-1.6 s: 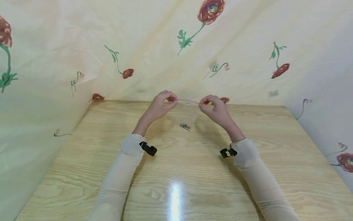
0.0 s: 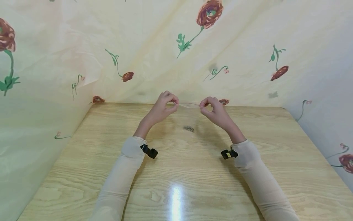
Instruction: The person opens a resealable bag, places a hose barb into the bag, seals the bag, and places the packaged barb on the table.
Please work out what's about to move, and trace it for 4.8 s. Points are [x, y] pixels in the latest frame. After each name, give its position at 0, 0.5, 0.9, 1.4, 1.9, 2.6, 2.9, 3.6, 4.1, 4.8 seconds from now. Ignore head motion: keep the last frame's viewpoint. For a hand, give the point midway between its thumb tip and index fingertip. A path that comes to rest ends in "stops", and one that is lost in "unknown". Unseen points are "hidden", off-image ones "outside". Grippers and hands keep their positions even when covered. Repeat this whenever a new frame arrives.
right hand: [207, 108] [207, 110] [205, 109] [200, 108] [191, 108] [188, 109] [188, 110] [189, 110] [189, 110] [192, 110]

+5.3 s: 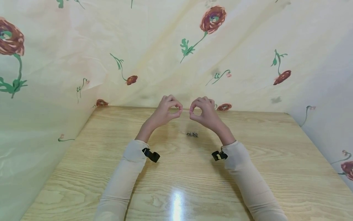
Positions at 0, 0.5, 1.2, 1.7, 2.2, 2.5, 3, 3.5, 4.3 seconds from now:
right hand: [197, 113] [197, 112] [198, 112] [200, 111] [202, 111] [203, 111] [204, 110] stops

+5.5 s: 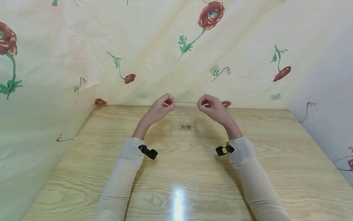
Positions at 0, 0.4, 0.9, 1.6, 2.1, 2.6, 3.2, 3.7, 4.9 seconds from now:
clear resealable bag containing a metal hose barb: [185, 117] [185, 116] [185, 115] [185, 115] [186, 116] [186, 120] [187, 127] [187, 132] [185, 132]
left hand: [180, 104] [180, 104] [180, 103] [181, 104] [182, 104] [183, 107] [183, 113] [184, 117] [185, 117]
right hand: [204, 105] [203, 106] [202, 105] [200, 106] [202, 106] [203, 109] [204, 116] [205, 121] [198, 121]

